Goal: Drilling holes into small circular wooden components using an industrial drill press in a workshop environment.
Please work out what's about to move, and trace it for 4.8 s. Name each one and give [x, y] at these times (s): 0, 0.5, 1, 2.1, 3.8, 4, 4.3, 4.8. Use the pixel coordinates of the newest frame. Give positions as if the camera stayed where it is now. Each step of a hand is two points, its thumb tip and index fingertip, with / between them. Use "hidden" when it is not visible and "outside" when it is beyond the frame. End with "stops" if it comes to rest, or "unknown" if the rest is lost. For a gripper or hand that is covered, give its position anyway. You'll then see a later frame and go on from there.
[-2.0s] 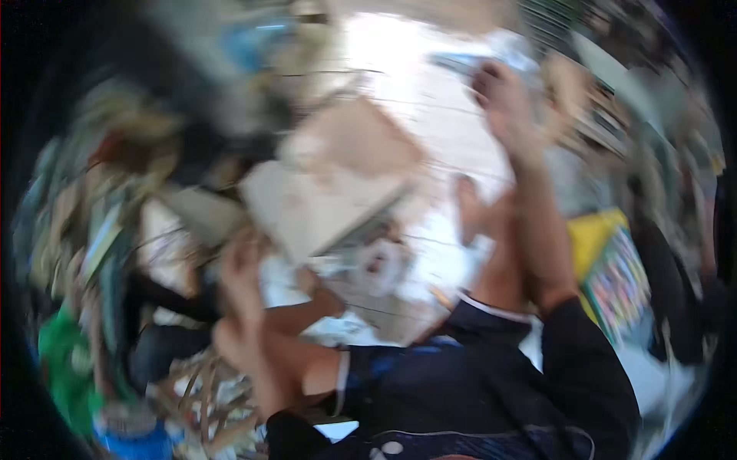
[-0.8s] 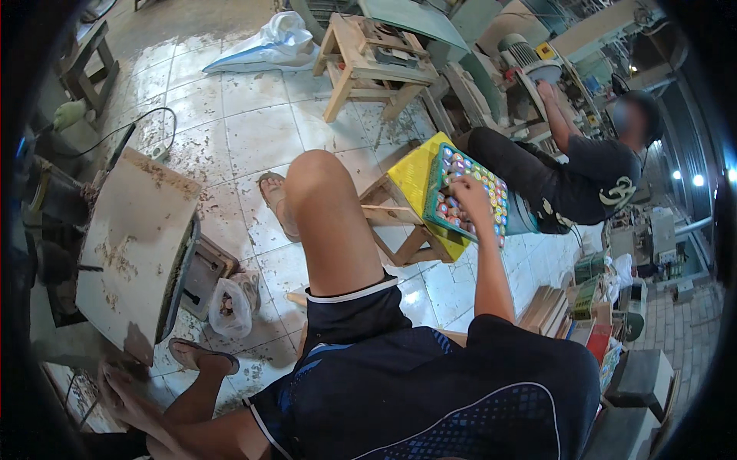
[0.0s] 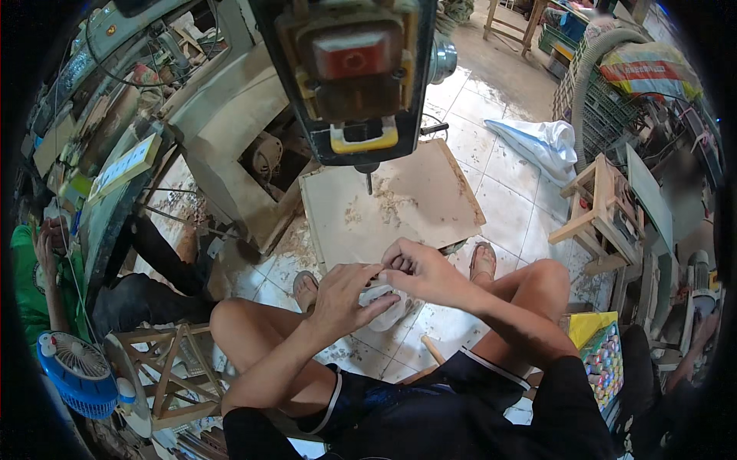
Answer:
small round wooden piece: [383, 274] [375, 252] [373, 222] [372, 197] stops
drill press feed lever: hidden hidden hidden hidden hidden [508, 3] [535, 22] [536, 23]
left hand: [392, 299]/[385, 267] [375, 268]/[365, 245] [377, 236]/[367, 216] [376, 205]/[366, 192] [378, 205]/[366, 194] [379, 205]/[365, 194] [377, 205]/[365, 197] [377, 203]/[363, 190]
right hand: [381, 277]/[385, 267] [387, 265]/[389, 252] [552, 65]/[524, 58] unknown

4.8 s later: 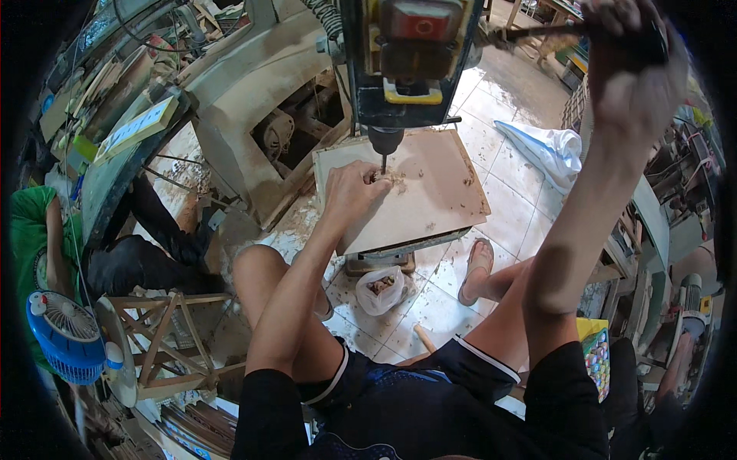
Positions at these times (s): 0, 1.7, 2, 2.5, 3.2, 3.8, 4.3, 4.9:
round wooden piece with red and yellow sticker: hidden hidden hidden hidden [179, 391] [179, 391] [268, 334] hidden
left hand: [387, 184]/[375, 170] [338, 306]/[347, 280] [368, 311]/[369, 280] [359, 306]/[369, 294] [380, 295]/[377, 283] [261, 361]/[265, 350] [319, 316]/[318, 302] [327, 303]/[343, 287]

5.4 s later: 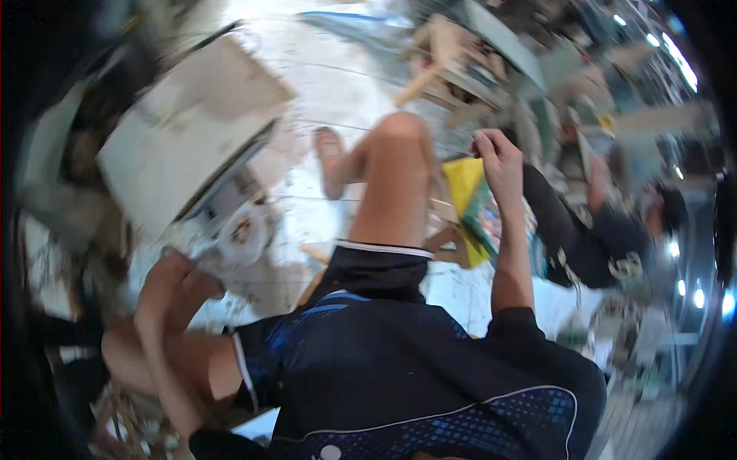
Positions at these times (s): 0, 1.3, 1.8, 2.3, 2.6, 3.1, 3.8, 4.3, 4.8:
small round wooden piece: hidden hidden [193, 190] [190, 188] [187, 184] [185, 184] [184, 183] [163, 179] [174, 162]
left hand: [207, 289]/[203, 287] [194, 241]/[195, 249] [194, 224]/[182, 190] [194, 207]/[182, 175] [190, 200]/[178, 171] [190, 195]/[178, 169] [189, 196]/[176, 164] [164, 194]/[160, 159] [165, 175]/[174, 150]
right hand: [478, 137]/[473, 140] [418, 93]/[415, 85] [199, 199]/[195, 175] [194, 188]/[193, 182] [196, 174]/[189, 172] [196, 173]/[190, 170] [201, 174]/[190, 169] [199, 189]/[166, 165] [201, 180]/[174, 148]

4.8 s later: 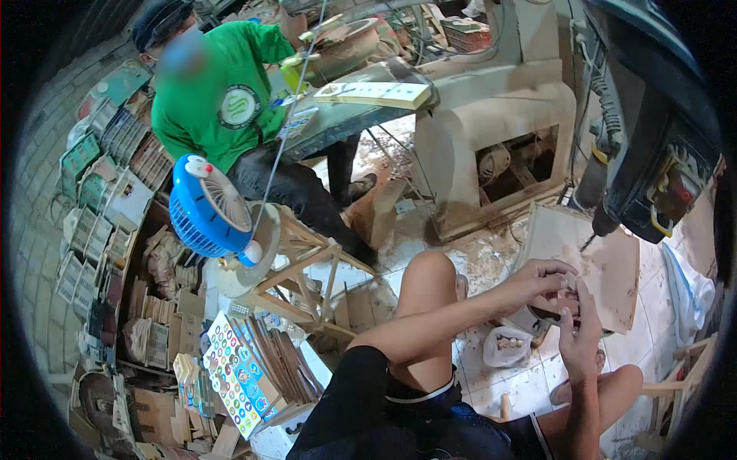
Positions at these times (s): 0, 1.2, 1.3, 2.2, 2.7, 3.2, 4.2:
small round wooden piece: [570, 284] [568, 281] [567, 282] [566, 289] [535, 234] [534, 248] [561, 271]
left hand: [562, 284]/[574, 277] [561, 282]/[572, 276] [562, 281]/[572, 275] [559, 293]/[573, 281] [530, 233]/[541, 222] [533, 251]/[535, 239] [556, 282]/[562, 265]
right hand: [567, 311]/[578, 279] [569, 312]/[584, 274] [568, 315]/[581, 275] [564, 318]/[579, 279] [587, 306]/[592, 288] [614, 311]/[621, 293] unknown

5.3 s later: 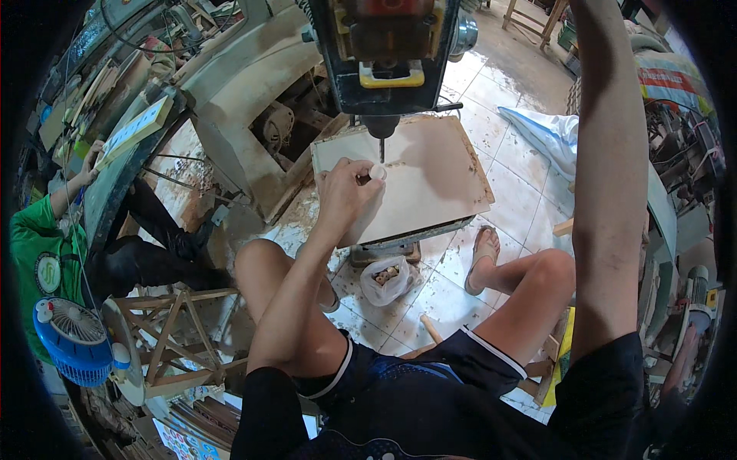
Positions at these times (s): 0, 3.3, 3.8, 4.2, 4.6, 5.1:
small round wooden piece: [378, 172] [382, 167] [383, 167] [383, 167] [378, 171] [398, 254]
left hand: [380, 183]/[374, 173] [386, 176]/[374, 161] [386, 176]/[377, 165] [385, 175]/[377, 164] [377, 178]/[368, 166] [389, 265]/[397, 241]

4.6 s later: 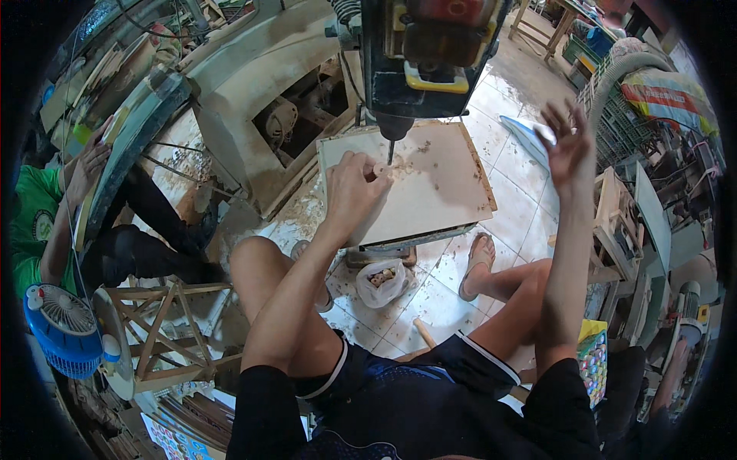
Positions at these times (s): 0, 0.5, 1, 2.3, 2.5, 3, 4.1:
small round wooden piece: [383, 172] [400, 257] hidden hidden hidden hidden hidden
round wooden piece with blue sticker: hidden hidden hidden hidden [575, 363] [596, 339] [398, 225]
left hand: [382, 179]/[373, 167] [391, 267]/[401, 244] [378, 273]/[394, 251] [311, 205]/[317, 192] [310, 206]/[316, 195] [327, 213]/[337, 201] [398, 239]/[395, 213]
right hand: [583, 109]/[565, 98] [569, 170]/[561, 165] [570, 168]/[560, 161] [561, 366]/[564, 365] [561, 365]/[566, 363] [597, 339]/[596, 333] [412, 217]/[406, 224]

